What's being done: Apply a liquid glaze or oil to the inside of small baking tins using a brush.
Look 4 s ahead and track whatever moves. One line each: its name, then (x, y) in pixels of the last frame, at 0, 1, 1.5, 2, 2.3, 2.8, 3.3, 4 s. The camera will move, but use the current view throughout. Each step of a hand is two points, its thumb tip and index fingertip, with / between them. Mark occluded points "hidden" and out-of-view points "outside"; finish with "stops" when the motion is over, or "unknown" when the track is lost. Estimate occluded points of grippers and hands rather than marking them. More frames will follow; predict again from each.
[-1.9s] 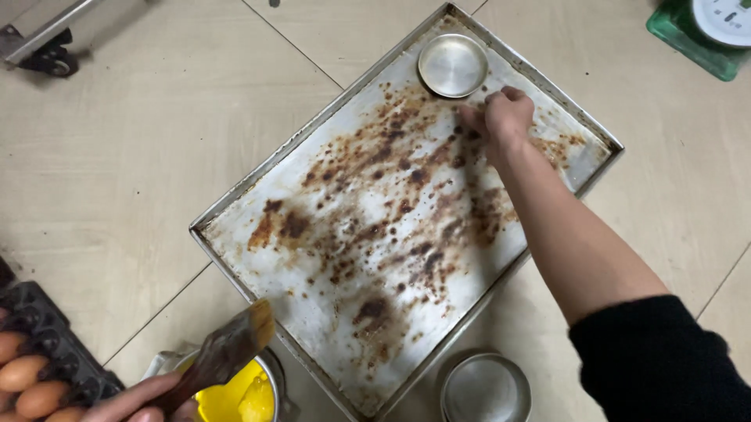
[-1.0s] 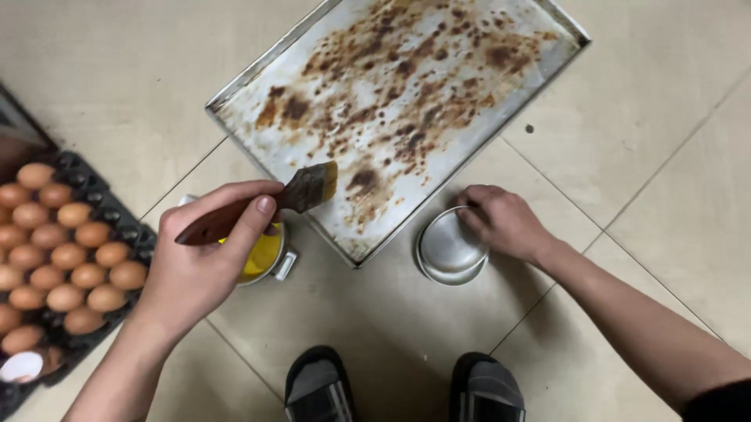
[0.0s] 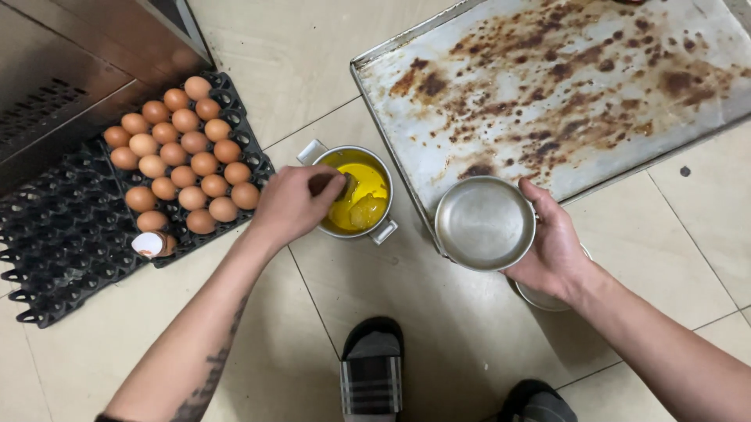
wooden-handled pastry brush: (334, 185) (334, 200) (489, 276) (463, 216) (457, 212) (480, 205) (512, 232) (504, 304)
small round metal baking tin: (485, 223) (486, 227) (483, 236) (493, 221) (489, 221) (496, 217) (506, 222) (507, 247)
left hand: (339, 181)/(342, 178) (335, 212)/(342, 200) (475, 304)/(474, 302) (467, 266)/(475, 246) (470, 263)/(473, 248) (482, 260)/(490, 231) (503, 290)/(518, 249) (494, 338)/(510, 326)
right hand: (530, 175)/(480, 189) (530, 179)/(480, 190) (532, 188)/(471, 200) (547, 180)/(486, 181) (543, 181)/(481, 180) (550, 181)/(490, 188) (562, 180)/(503, 186) (552, 191)/(498, 223)

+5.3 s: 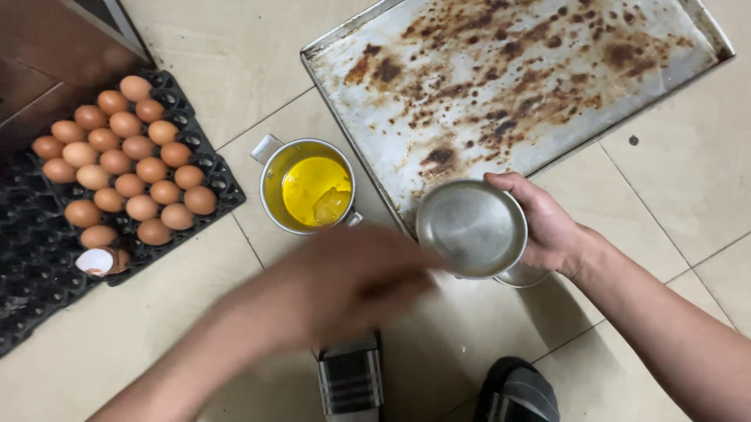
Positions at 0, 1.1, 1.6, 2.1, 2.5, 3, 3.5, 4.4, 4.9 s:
wooden-handled pastry brush: (399, 282) (261, 158) (269, 163) (378, 238) (425, 216) (434, 212) (439, 209) (443, 241) (439, 213)
small round metal baking tin: (471, 229) (474, 213) (475, 211) (470, 213) (468, 220) (466, 221) (468, 220) (468, 217) (467, 214)
left hand: (411, 290)/(430, 268) (252, 162)/(265, 155) (273, 186)/(281, 169) (378, 248)/(390, 227) (419, 271)/(432, 246) (418, 269)/(431, 247) (425, 263)/(441, 239) (436, 268)/(441, 255) (435, 261)/(436, 243)
right hand: (498, 176)/(467, 208) (504, 161)/(467, 180) (506, 159)/(466, 180) (501, 162)/(460, 182) (502, 168)/(450, 191) (496, 172)/(446, 191) (501, 173)/(455, 189) (511, 178)/(470, 209) (510, 176)/(466, 197)

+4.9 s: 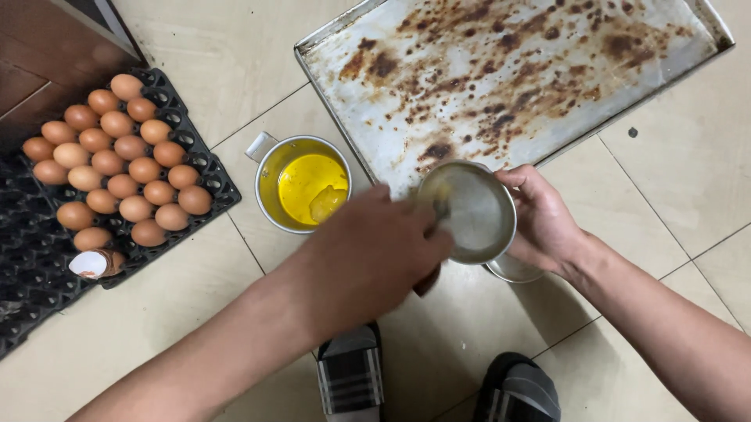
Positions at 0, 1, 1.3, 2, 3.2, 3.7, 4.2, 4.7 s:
wooden-handled pastry brush: (435, 213) (445, 265) (452, 260) (430, 279) (440, 219) (431, 227) (431, 206) (448, 225)
small round metal baking tin: (465, 212) (467, 206) (472, 201) (484, 203) (485, 220) (478, 207) stops
left hand: (432, 263)/(433, 244) (448, 273)/(444, 272) (453, 272)/(461, 263) (445, 288)/(461, 271) (433, 265)/(459, 242) (419, 274)/(431, 252) (421, 257)/(432, 234) (443, 257)/(456, 241)
right hand: (508, 174)/(464, 195) (514, 179)/(454, 153) (521, 175)/(460, 150) (538, 154)/(472, 160) (528, 162)/(464, 189) (530, 156)/(477, 171) (529, 156)/(470, 170) (535, 159)/(476, 174)

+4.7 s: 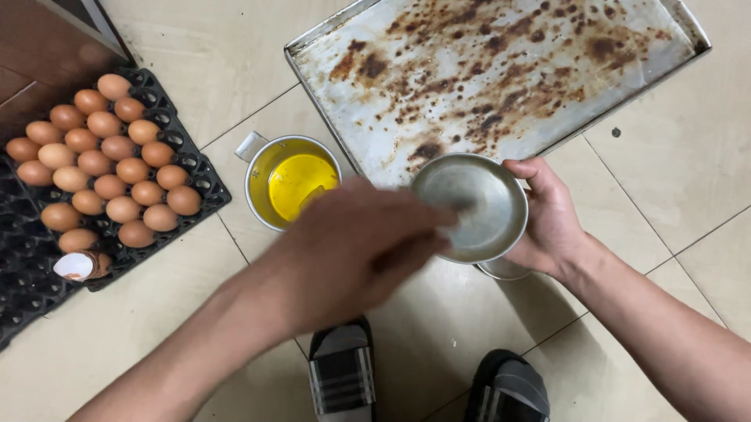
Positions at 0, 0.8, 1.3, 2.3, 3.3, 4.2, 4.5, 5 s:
wooden-handled pastry brush: (440, 223) (444, 225) (389, 177) (394, 174) (353, 171) (278, 173) (257, 160) (251, 166)
small round metal baking tin: (469, 207) (478, 194) (608, 79) (625, 43) stops
small round metal baking tin: (505, 266) (505, 266) (505, 266) (505, 266) (521, 217) hidden hidden hidden
left hand: (436, 254)/(447, 238) (427, 265)/(444, 240) (370, 205)/(380, 178) (375, 197)/(382, 175) (344, 188)/(356, 166) (280, 172)/(282, 168) (253, 161)/(261, 155) (249, 180)/(256, 168)
right hand: (519, 160)/(462, 176) (527, 148)/(488, 163) (634, 103)/(626, 99) (645, 67)/(659, 60) (509, 203)/(514, 203) (498, 125)/(435, 154) (484, 135)/(434, 157) (475, 145)/(431, 166)

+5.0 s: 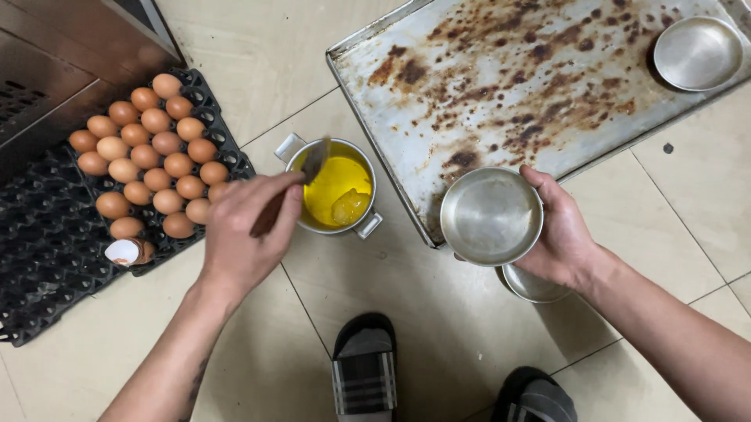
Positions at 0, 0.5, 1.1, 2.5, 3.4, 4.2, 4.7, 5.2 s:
wooden-handled pastry brush: (302, 177) (350, 188) (453, 222) (508, 258) (492, 286) (496, 243) (408, 248) (317, 174)
small round metal baking tin: (492, 216) (487, 216) (488, 219) (502, 215) (502, 234) (503, 237) (505, 224) (501, 217)
left hand: (299, 190)/(306, 179) (344, 206)/(357, 191) (451, 267)/(465, 246) (499, 303)/(516, 278) (476, 325)/(499, 310) (483, 306)/(509, 287) (416, 259)/(438, 237) (316, 169)/(317, 165)
right hand: (529, 164)/(479, 182) (521, 163)/(471, 182) (527, 169)/(461, 189) (546, 166)/(484, 182) (536, 176)/(485, 212) (527, 181)/(486, 219) (535, 171)/(489, 197) (537, 162)/(488, 186)

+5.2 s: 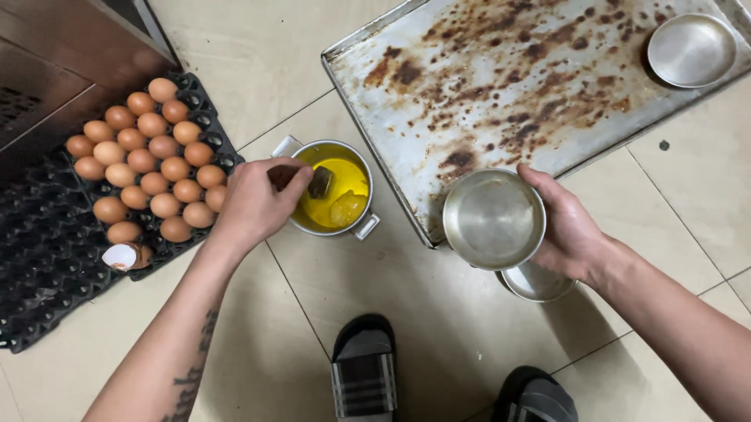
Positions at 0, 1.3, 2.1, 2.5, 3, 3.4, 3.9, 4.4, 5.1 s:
wooden-handled pastry brush: (310, 181) (297, 195) (441, 251) (448, 219) (460, 216) (457, 260) (445, 210) (455, 209) (481, 271)
small round metal baking tin: (494, 219) (489, 217) (482, 231) (484, 232) (485, 233) (485, 226) (485, 219) (490, 221) (493, 218)
left hand: (308, 175)/(310, 172) (298, 210)/(308, 201) (434, 286)/(452, 269) (440, 274)/(451, 254) (446, 280)/(459, 257) (451, 290)/(457, 272) (442, 268)/(446, 248) (442, 276)/(464, 258) (473, 307)/(481, 287)
right hand: (529, 162)/(482, 187) (526, 164)/(484, 186) (512, 177)/(466, 200) (514, 178)/(465, 204) (515, 181)/(463, 208) (524, 177)/(473, 194) (528, 177)/(477, 197) (537, 175)/(474, 193) (546, 170)/(483, 185)

